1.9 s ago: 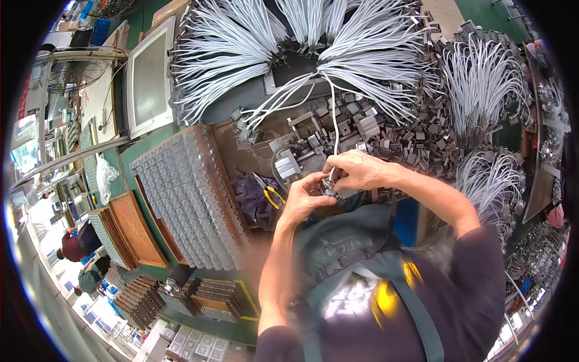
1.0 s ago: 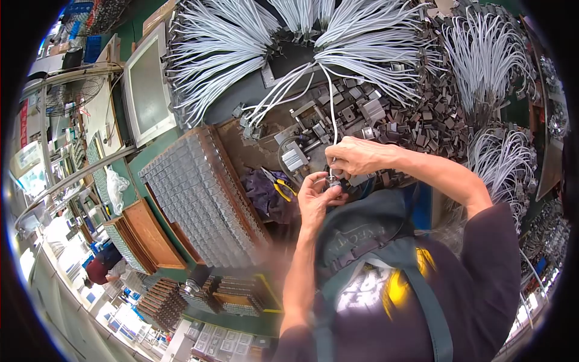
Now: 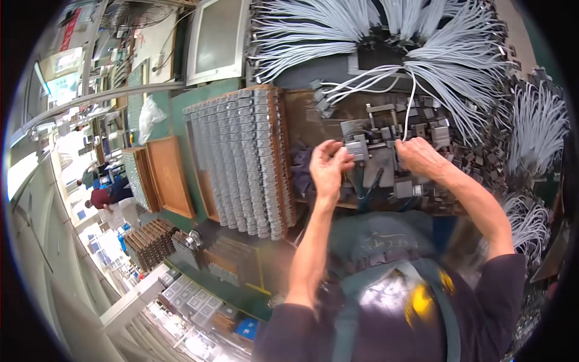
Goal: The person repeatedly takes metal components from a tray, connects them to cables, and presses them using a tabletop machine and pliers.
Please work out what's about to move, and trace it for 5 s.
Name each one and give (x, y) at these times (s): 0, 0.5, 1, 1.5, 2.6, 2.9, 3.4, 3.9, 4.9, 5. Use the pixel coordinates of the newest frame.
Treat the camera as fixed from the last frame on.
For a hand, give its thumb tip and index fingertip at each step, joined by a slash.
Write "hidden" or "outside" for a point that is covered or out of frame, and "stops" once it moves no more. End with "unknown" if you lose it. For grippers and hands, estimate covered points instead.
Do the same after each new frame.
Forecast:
white cable with metal end: (410, 107) (363, 91) stops
white cable with metal end: hidden (446, 107) (436, 111) (441, 114) (419, 118) (409, 116) (410, 125) stops
small gray metal component: hidden hidden (198, 169) (201, 157) (384, 171) (382, 177) (381, 185) (380, 186) (382, 190) (384, 189)
left hand: (342, 150)/(332, 141) (200, 169)/(198, 165) (204, 166)/(201, 160) (208, 155)/(196, 148) (391, 190)/(392, 161) (389, 195)/(391, 167) (381, 199)/(389, 174) (382, 202)/(387, 175) (386, 199)/(385, 175) (389, 198)/(383, 174)
right hand: (401, 165)/(404, 148) (469, 143)/(469, 145) (455, 153)/(452, 158) (463, 167)/(460, 167) (406, 183)/(405, 166) (399, 187)/(397, 169) (400, 191)/(399, 175) (396, 193)/(397, 176) (396, 172)/(399, 169) (395, 172)/(398, 170)

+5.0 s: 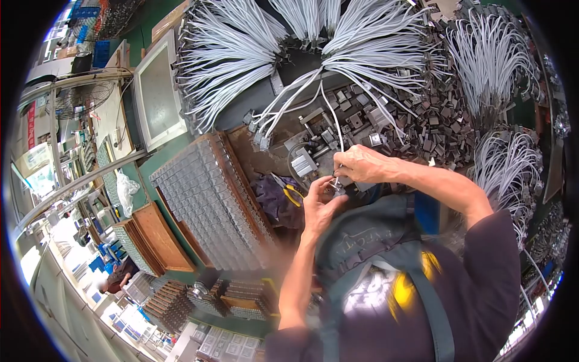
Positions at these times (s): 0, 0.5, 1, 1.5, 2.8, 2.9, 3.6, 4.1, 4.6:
white cable with metal end: (336, 120) (340, 120) (339, 112) (335, 104) (328, 111) (328, 111) (299, 110) (302, 115) (302, 115)
small gray metal component: (337, 191) (338, 187) (347, 162) (357, 148) hidden hidden (283, 148) (284, 155) (284, 155)
small gray metal component: hidden hidden hidden hidden (169, 218) (177, 206) (261, 192) (345, 177) (345, 184)
left hand: (345, 198)/(331, 177) (345, 191)/(334, 178) (343, 160)/(335, 157) (252, 182)/(243, 177) (174, 216)/(167, 214) (183, 204)/(171, 199) (315, 164)/(315, 140) (351, 192)/(348, 164) (353, 196)/(342, 169)
right hand: (338, 173)/(342, 169) (344, 173)/(344, 171) (347, 178)/(354, 155) (354, 160)/(352, 144) (385, 173)/(384, 166) (400, 162)/(398, 156) (382, 181)/(376, 171) (355, 179)/(344, 162) (350, 172)/(351, 165)

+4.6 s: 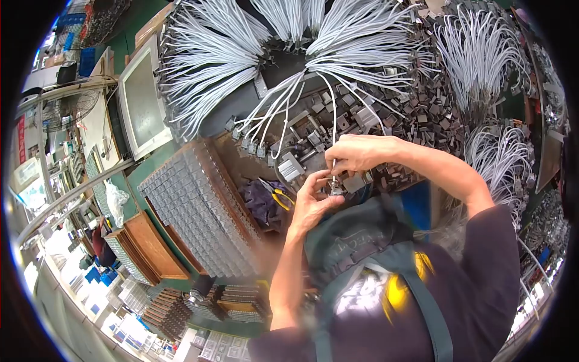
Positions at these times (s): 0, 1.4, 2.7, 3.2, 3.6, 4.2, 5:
white cable with metal end: (334, 113) (336, 104) (332, 100) (326, 109) (326, 109) (326, 109) (288, 103)
white cable with metal end: hidden hidden hidden (362, 89) (332, 110) (343, 108) (339, 111)
small gray metal component: (334, 188) (338, 160) (332, 153) hidden hidden hidden hidden
small gray metal component: hidden hidden hidden hidden hidden (163, 227) (231, 213)
left hand: (342, 200)/(330, 173) (312, 170)/(304, 166) (309, 168)/(305, 164) (246, 191)/(238, 185) (168, 228)/(162, 227) (164, 226)/(160, 224) (296, 164)/(288, 136)
right hand: (338, 176)/(339, 169) (344, 167)/(341, 151) (338, 157)/(333, 145) (393, 112)/(399, 116) (365, 171)/(359, 153) (382, 168)/(369, 157) (358, 181)/(350, 165)

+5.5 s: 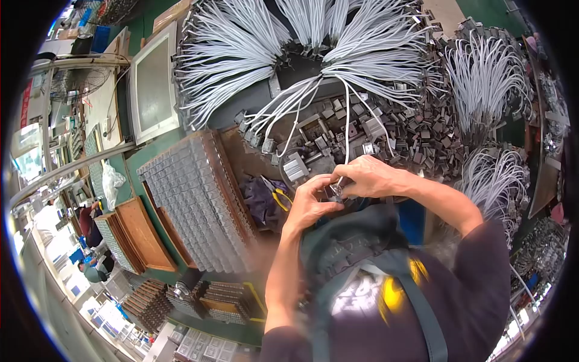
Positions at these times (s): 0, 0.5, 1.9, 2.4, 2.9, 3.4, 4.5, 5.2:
white cable with metal end: (347, 122) (349, 119) (341, 110) (311, 108) stops
white cable with metal end: (375, 118) (375, 118) (375, 118) (375, 118) (370, 101) (360, 114) (348, 111) (344, 115)
small gray metal component: (331, 191) (333, 192) (344, 162) (335, 154) hidden hidden hidden hidden
small gray metal component: hidden hidden hidden hidden hidden (156, 208) (325, 177) (328, 185)
left hand: (341, 207)/(337, 178) (339, 207)/(335, 181) (330, 168)/(318, 162) (271, 174)/(264, 167) (158, 204)/(155, 197) (158, 205)/(152, 205) (328, 193)/(329, 165) (336, 200)/(336, 173)
right hand: (346, 193)/(340, 179) (345, 193)/(332, 176) (349, 171)/(352, 153) (341, 162)/(333, 144) (393, 134)/(397, 137) (377, 175)/(370, 150) (354, 181)/(350, 165) (347, 187)/(344, 168)

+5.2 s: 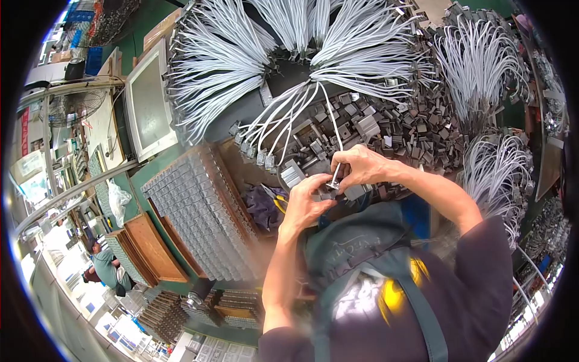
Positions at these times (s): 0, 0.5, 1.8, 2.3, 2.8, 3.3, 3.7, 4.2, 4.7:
white cable with metal end: (333, 119) (336, 119) (335, 118) (332, 115) (334, 116) (334, 118) (337, 119) (352, 122) (352, 122)
small gray metal component: (324, 190) (321, 187) (320, 173) (314, 161) (312, 167) (312, 176) (291, 187) (261, 235) (251, 246)
left hand: (333, 204)/(330, 177) (331, 199)/(323, 175) (324, 177)/(316, 160) (301, 159)/(311, 150) (319, 172)/(300, 152) (325, 182)/(294, 157) (303, 192)/(281, 173) (266, 236)/(242, 224) (259, 247)/(235, 237)
right hand: (342, 190)/(339, 172) (341, 188)/(339, 170) (344, 194)/(342, 174) (327, 171)/(335, 169) (332, 175)/(337, 171) (334, 178)/(340, 174) (336, 180)/(338, 164) (278, 207)/(272, 197) (278, 201)/(270, 189)

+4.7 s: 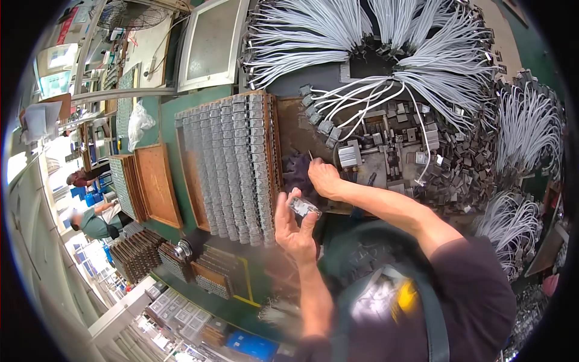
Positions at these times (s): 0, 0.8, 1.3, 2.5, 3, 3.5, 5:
white cable with metal end: (423, 129) (423, 129) (423, 129) (427, 124) (416, 120) (416, 120) (411, 112)
small gray metal component: (303, 208) (321, 206) (333, 207) (384, 187) (385, 181) (380, 181) (398, 160)
yellow-handled pliers: (315, 167) (360, 200) (364, 199) (323, 175) stops
left hand: (313, 211)/(287, 193) (319, 218)/(311, 185) (335, 213)/(327, 190) (390, 199)/(386, 174) (391, 195)/(386, 170) (386, 193)/(387, 168) (344, 174)/(339, 167)
right hand: (318, 177)/(314, 163) (383, 205)/(368, 192) (389, 196)/(375, 190) (426, 189)/(429, 174) (401, 184)/(396, 169) (400, 183)/(396, 170) (401, 171)/(407, 155)

